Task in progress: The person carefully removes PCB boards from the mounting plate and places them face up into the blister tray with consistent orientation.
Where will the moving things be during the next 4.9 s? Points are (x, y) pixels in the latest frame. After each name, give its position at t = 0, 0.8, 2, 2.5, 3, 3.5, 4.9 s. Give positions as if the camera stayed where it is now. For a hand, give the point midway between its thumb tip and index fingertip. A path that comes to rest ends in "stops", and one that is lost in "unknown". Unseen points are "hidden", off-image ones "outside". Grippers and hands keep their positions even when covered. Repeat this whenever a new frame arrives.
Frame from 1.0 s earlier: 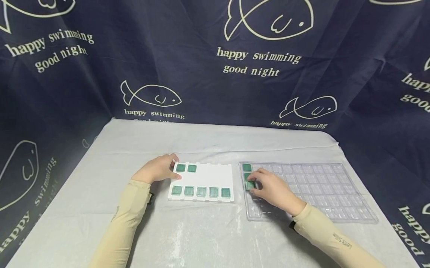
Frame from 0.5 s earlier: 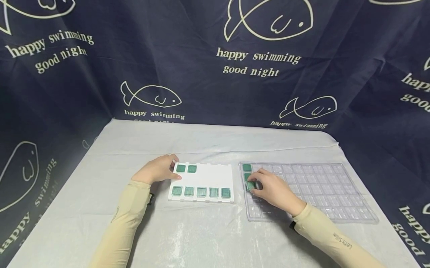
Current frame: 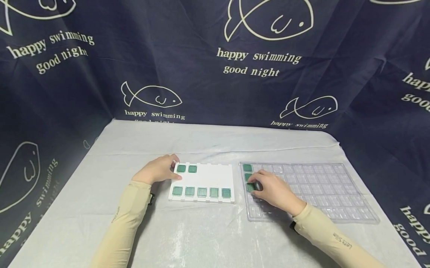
right hand: (255, 188) (254, 189) (252, 188) (251, 188) (248, 186) (246, 187) (239, 177)

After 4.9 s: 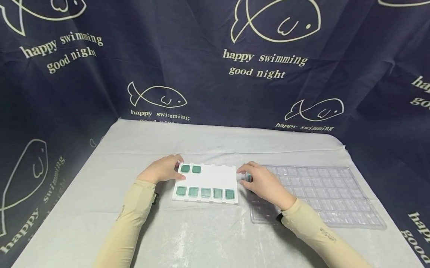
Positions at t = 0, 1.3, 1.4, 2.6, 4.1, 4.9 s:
right hand: (243, 179) (227, 169) (226, 168) (213, 160) (198, 169) (196, 171)

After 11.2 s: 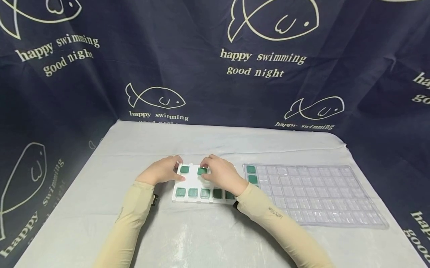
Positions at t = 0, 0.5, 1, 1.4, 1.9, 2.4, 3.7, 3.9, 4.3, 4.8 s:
small green square PCB: (202, 171) (207, 172) (213, 176) (218, 177) (225, 180) (232, 182) (243, 186) (246, 188) (250, 190) (254, 195)
right hand: (205, 173) (209, 175) (216, 178) (221, 179) (228, 182) (235, 184) (248, 189) (250, 190) (254, 193) (259, 197)

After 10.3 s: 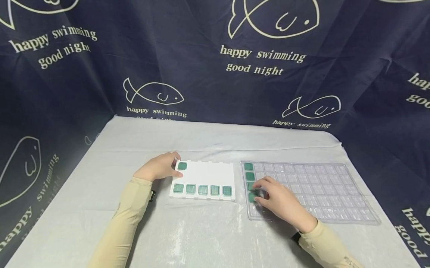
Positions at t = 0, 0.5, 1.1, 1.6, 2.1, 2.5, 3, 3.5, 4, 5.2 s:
right hand: (258, 194) (255, 193) (246, 192) (236, 184) (225, 179) (218, 176) (211, 173) (202, 169) (193, 165) (185, 168)

